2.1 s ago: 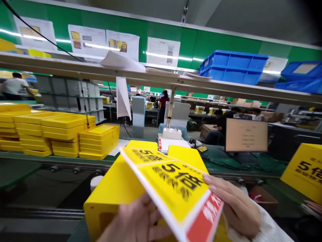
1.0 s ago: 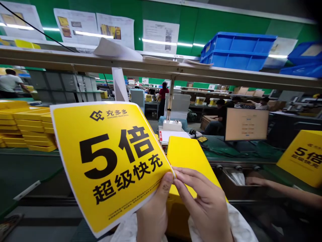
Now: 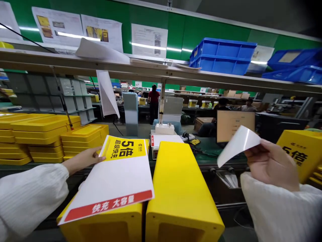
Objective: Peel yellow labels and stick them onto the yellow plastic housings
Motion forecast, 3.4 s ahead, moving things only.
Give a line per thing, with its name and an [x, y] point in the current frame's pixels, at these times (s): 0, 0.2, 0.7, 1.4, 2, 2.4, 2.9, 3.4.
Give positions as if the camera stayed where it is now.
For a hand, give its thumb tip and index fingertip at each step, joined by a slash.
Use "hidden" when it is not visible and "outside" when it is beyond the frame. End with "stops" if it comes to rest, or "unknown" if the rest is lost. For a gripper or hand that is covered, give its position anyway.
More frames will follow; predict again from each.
yellow printed label: [239, 145] [242, 137] [198, 125] [189, 125] [179, 155] stops
right hand: [257, 139]/[261, 141] [257, 133]/[262, 135] [206, 149]/[209, 140] [205, 152]/[209, 155] [194, 169]/[203, 177] stops

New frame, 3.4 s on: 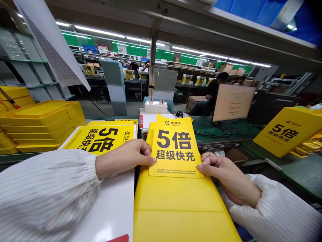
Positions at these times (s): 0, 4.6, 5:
yellow plastic housing: [179, 200] [185, 178] [195, 201]
right hand: [196, 165]/[207, 171] [213, 164]/[204, 151] [193, 172]/[179, 153]

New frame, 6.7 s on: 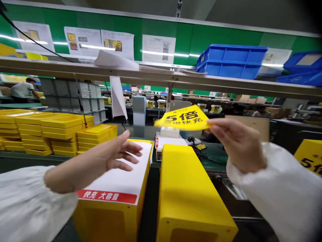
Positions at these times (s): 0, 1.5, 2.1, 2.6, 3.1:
yellow printed label: [184, 119] [186, 161] stops
left hand: [130, 135]/[139, 147] [176, 164]/[168, 170] [176, 167]/[168, 173] stops
right hand: [210, 131]/[207, 125] [203, 170]/[212, 177] [203, 172]/[212, 178] stops

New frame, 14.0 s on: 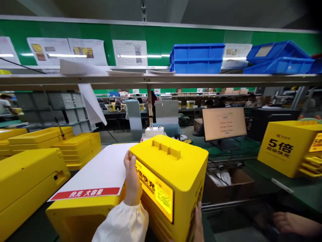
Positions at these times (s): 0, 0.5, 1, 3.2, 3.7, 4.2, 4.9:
white backing sheet with red strip: [101, 171] [101, 171] [104, 169] [139, 149] stops
yellow printed label: [195, 205] [180, 180] [169, 163] stops
yellow plastic housing: [169, 185] [210, 160] stops
white backing sheet with red strip: hidden hidden hidden [126, 155] [95, 139] [24, 174] outside
yellow printed label: hidden hidden hidden [125, 159] [101, 134] [66, 159] [42, 163]
left hand: [134, 154]/[131, 149] [74, 190]/[62, 175] [70, 176]/[69, 175] [117, 155]/[115, 157] [101, 144]/[101, 140] unknown

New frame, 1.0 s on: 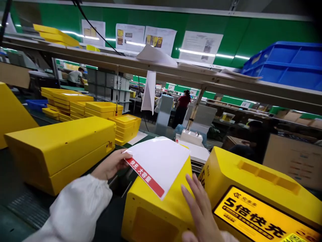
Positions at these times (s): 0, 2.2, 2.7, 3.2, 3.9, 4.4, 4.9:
white backing sheet with red strip: [158, 161] [208, 158] [208, 158] [208, 158] [208, 158] [208, 158] hidden
white backing sheet with red strip: hidden [159, 147] [148, 125] [134, 151] [129, 160] [117, 154] [110, 145]
yellow printed label: hidden [157, 151] [155, 122] [172, 151] [174, 155] [158, 177] [157, 163]
left hand: [135, 157]/[132, 155] [152, 144]/[150, 146] [153, 132]/[153, 128] unknown

